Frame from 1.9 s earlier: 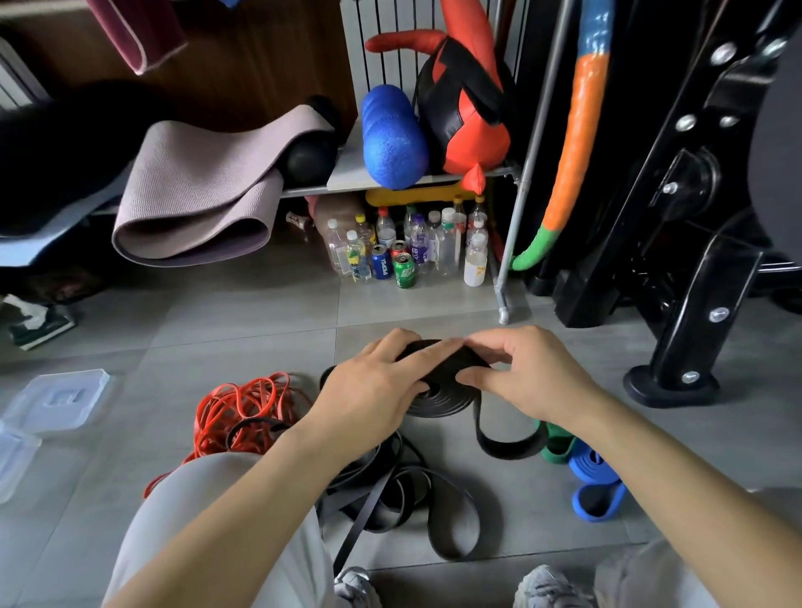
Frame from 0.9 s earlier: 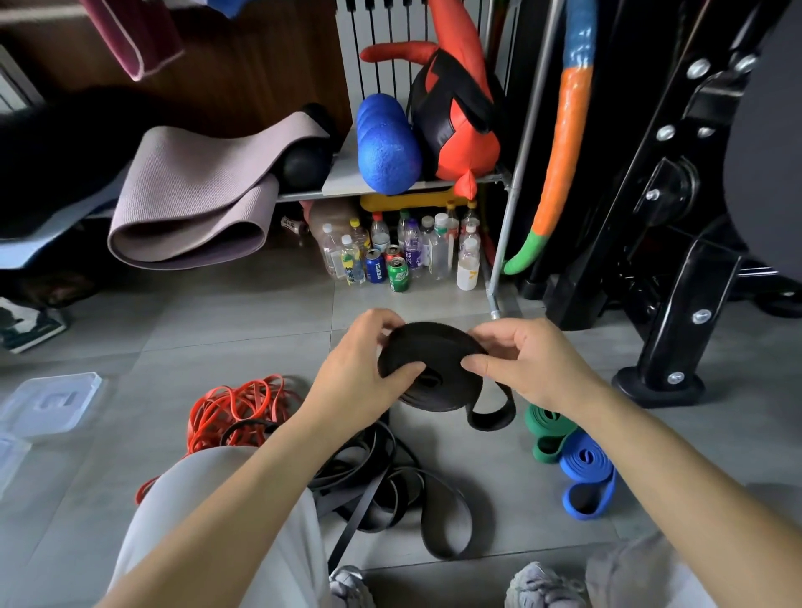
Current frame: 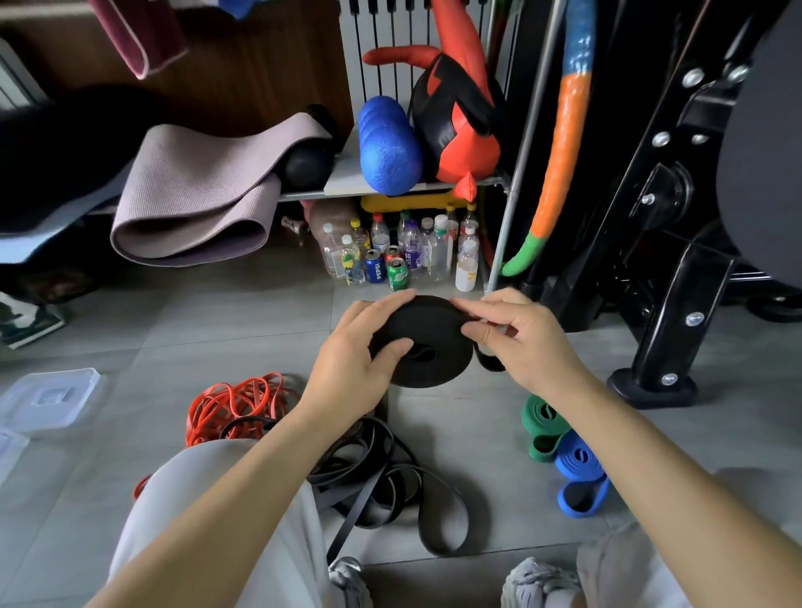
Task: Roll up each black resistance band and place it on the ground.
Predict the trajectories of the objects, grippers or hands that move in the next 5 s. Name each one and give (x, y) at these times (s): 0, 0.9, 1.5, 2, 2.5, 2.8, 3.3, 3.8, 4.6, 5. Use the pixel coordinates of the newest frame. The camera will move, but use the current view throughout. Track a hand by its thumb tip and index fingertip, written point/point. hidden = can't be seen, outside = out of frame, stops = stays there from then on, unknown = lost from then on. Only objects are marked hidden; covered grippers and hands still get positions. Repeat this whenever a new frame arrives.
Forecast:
black resistance band: (424, 342) (458, 304) (470, 391) (492, 417) (496, 418) (500, 416) stops
wide black resistance band: (382, 489) (382, 489) (382, 489) (382, 489) (382, 489) (382, 489) (382, 489) (383, 463) (328, 289) (347, 311)
left hand: (402, 339)/(413, 288) (447, 286)/(470, 249) (470, 374)/(471, 350) (448, 428)/(443, 418) (481, 427)/(474, 414) (483, 427)/(479, 409) (412, 430)/(416, 423) (402, 452)/(399, 441) (320, 223)/(321, 219) (206, 169)/(210, 167)
right hand: (459, 327)/(452, 290) (479, 303)/(476, 275) (475, 382)/(486, 372) (495, 412)/(513, 407) (505, 433)/(511, 418) (509, 449)/(519, 436) (457, 442)/(460, 437) (408, 445)/(404, 440) (307, 323)/(311, 292) (362, 333)/(360, 354)

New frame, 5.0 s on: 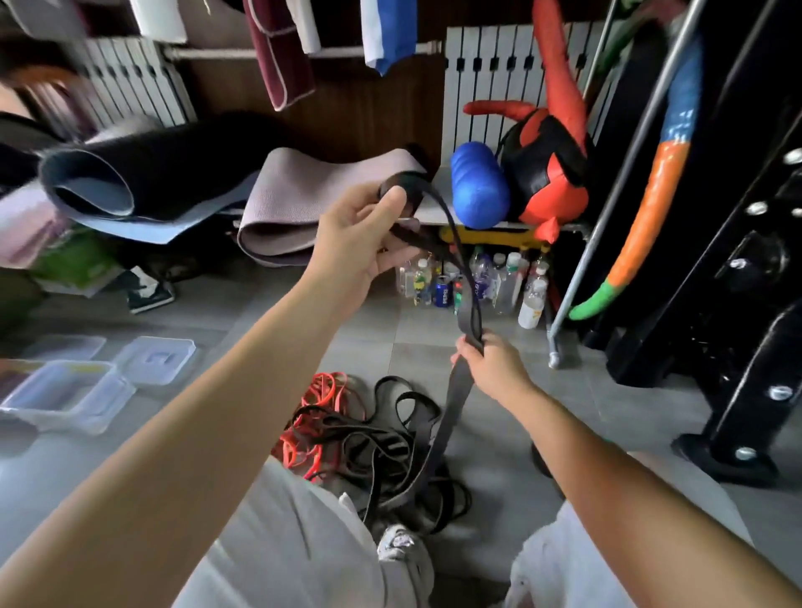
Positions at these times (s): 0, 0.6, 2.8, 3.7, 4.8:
wide black resistance band: (461, 313) (451, 224) (463, 451) (463, 451) (408, 316)
narrow black resistance band: (370, 432) (370, 432) (370, 432) (370, 432) (397, 385)
left hand: (400, 192)/(406, 192) (407, 263)/(416, 250) (445, 429)/(434, 441) (435, 407)/(437, 409) (384, 140)/(388, 144)
right hand: (458, 338)/(454, 355) (502, 166)/(476, 153) (492, 483)/(493, 507) (475, 542)/(477, 547) (464, 540)/(479, 526)

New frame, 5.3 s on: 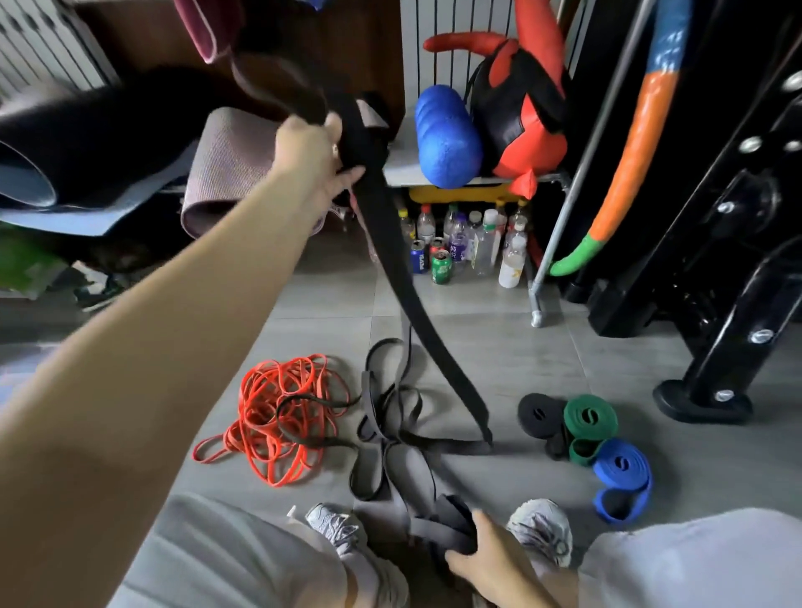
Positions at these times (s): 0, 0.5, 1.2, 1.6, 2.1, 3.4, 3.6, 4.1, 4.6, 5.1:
wide black resistance band: (414, 313) (436, 410) (428, 454) (462, 478) (453, 450) (468, 477) (475, 463) (465, 487) (462, 463) (468, 467)
left hand: (339, 122)/(347, 111) (429, 343)/(423, 384) (368, 473)/(359, 465) (476, 478)/(469, 456) (450, 464)/(453, 432) (458, 500)/(462, 448) (450, 471)/(457, 446) (464, 512)/(460, 466) (459, 484)/(459, 451) (464, 475)/(466, 449)
right hand: (444, 550)/(463, 519) (429, 426)/(441, 409) (475, 480)/(495, 457) (459, 510)/(479, 424) (460, 479)/(450, 449) (459, 493)/(453, 469) (469, 483)/(467, 456) (459, 502)/(454, 476) (459, 492)/(462, 461) (463, 482)/(457, 457)

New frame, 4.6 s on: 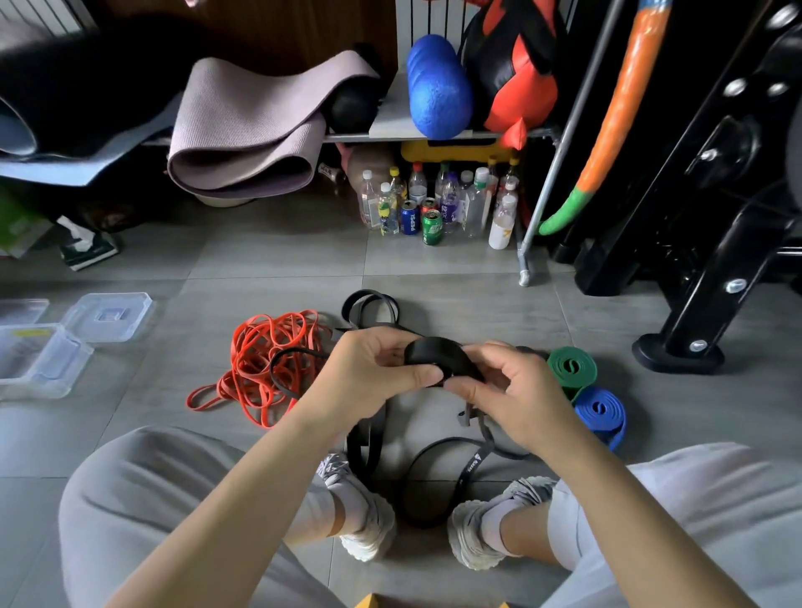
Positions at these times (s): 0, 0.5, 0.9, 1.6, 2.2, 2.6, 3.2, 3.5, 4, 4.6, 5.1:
wide black resistance band: (441, 359) (447, 362) (449, 330) (455, 348) (455, 345) (446, 296) (440, 322) (435, 290) (443, 332) (432, 288) (427, 311)
left hand: (438, 377)/(439, 351) (442, 366)/(445, 345) (431, 337)/(446, 315) (443, 344)/(476, 317) (435, 342)/(477, 314) (432, 307)/(443, 258) (419, 321)/(459, 284) (430, 303)/(424, 245) (424, 327)/(469, 297) (413, 295)/(417, 246) (414, 315)/(444, 255)
right hand: (438, 382)/(441, 355) (442, 377)/(437, 357) (450, 366)/(455, 338) (461, 366)/(455, 336) (454, 351)/(450, 330) (463, 333)/(460, 300) (440, 338)/(445, 304) (453, 325)/(452, 290) (437, 344)/(429, 313) (452, 312)/(453, 279) (441, 323)/(430, 291)

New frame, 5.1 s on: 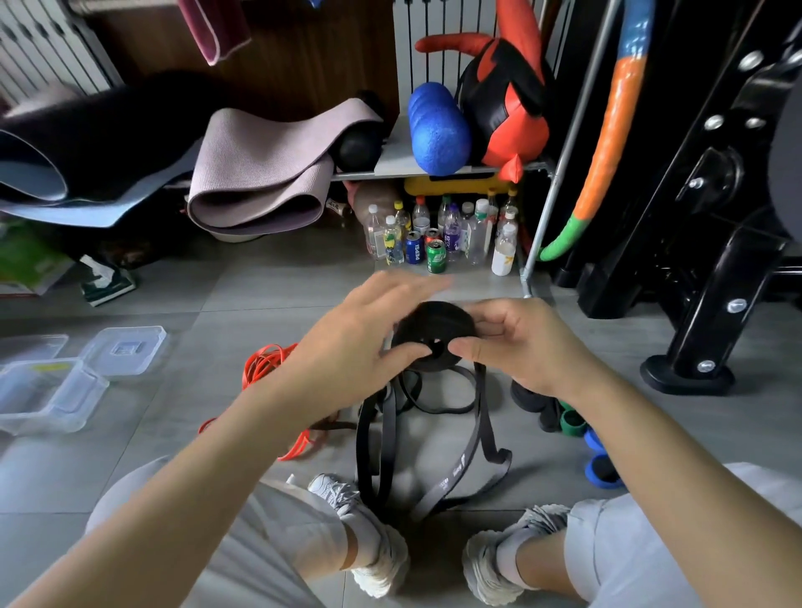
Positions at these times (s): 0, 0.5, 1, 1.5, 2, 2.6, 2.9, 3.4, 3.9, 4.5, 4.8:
wide black resistance band: (435, 336) (429, 294) (448, 340) (431, 287) (450, 335) (439, 303) (448, 333) (447, 297) (445, 323) (428, 291) (434, 330)
left hand: (424, 340)/(450, 285) (418, 296)/(425, 243) (430, 337)/(466, 295) (415, 284)/(427, 235) (446, 335)/(483, 275) (430, 303)/(428, 253) (438, 343)/(475, 284) (426, 299)/(449, 245) (437, 324)/(471, 262) (417, 289)/(422, 232) (429, 332)/(419, 289)
right hand: (448, 347)/(437, 317) (445, 330)/(442, 293) (447, 352)/(439, 329) (453, 320)/(450, 287) (454, 336)/(447, 306) (465, 333)/(463, 301) (456, 346)/(450, 316) (485, 322)/(479, 288) (459, 321)/(455, 291) (457, 316)/(454, 284) (464, 351)/(460, 324)

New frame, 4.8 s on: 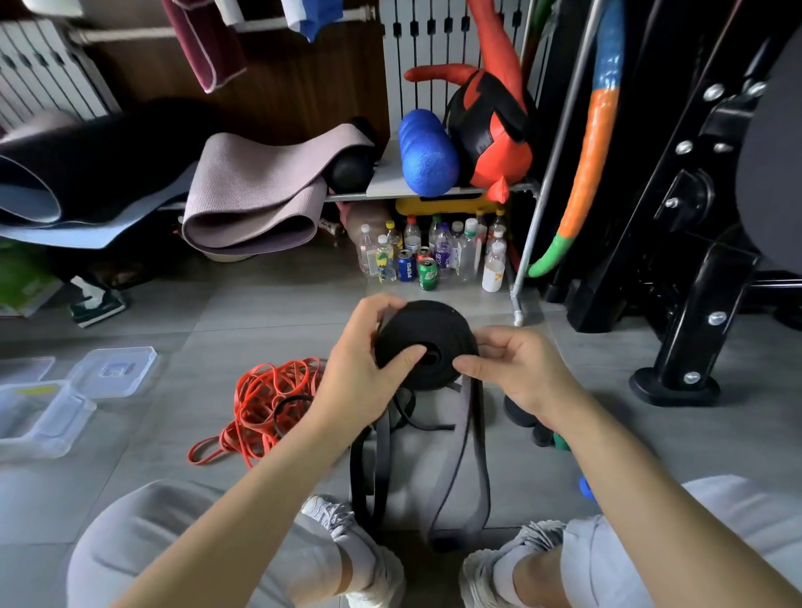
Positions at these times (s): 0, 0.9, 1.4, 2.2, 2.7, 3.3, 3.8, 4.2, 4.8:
wide black resistance band: (426, 345) (427, 310) (434, 369) (436, 310) (431, 331) (430, 349) (422, 312) (429, 290) (506, 288)
left hand: (421, 346)/(411, 305) (420, 307)/(416, 249) (431, 362)/(471, 311) (429, 309)/(407, 266) (422, 320)/(453, 277) (436, 343)/(453, 273) (414, 298)/(434, 251) (414, 273)/(414, 227) (496, 275)/(495, 253)
right hand: (455, 365)/(451, 339) (457, 330)/(453, 300) (444, 356)/(438, 329) (478, 311)/(468, 283) (461, 317)/(456, 287) (452, 338)/(443, 308) (474, 308)/(479, 292) (469, 317)/(470, 269) (508, 288)/(533, 279)

